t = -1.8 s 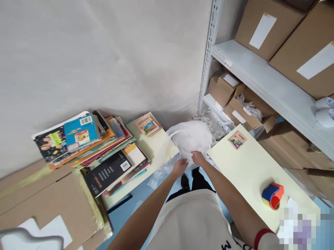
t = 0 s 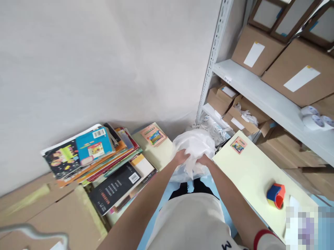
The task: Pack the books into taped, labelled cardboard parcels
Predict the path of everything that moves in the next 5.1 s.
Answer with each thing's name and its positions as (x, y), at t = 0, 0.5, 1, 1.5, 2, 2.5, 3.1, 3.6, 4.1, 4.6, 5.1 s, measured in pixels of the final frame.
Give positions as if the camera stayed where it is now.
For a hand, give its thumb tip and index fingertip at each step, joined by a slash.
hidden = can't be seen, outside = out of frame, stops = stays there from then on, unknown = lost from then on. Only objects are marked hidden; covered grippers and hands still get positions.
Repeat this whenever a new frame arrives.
white foam wrapping sheet: (193, 147) (192, 154) (195, 153) (212, 146) (266, 149) (261, 169) (242, 168) (236, 167) (240, 166) stops
small pink picture book: (239, 145) (239, 145) (239, 145) (239, 145) (239, 145) (239, 145) (239, 145) (239, 145) (238, 143) (250, 146) (255, 178)
left hand: (189, 153)/(188, 151) (182, 154)/(179, 145) (182, 155)/(185, 154) (205, 154)/(205, 142) (243, 149)/(241, 147) (243, 148)/(243, 146) (237, 173)/(237, 164) (236, 172)/(235, 159) (233, 144)/(232, 143) (248, 146)/(246, 144) (247, 178)/(247, 171)

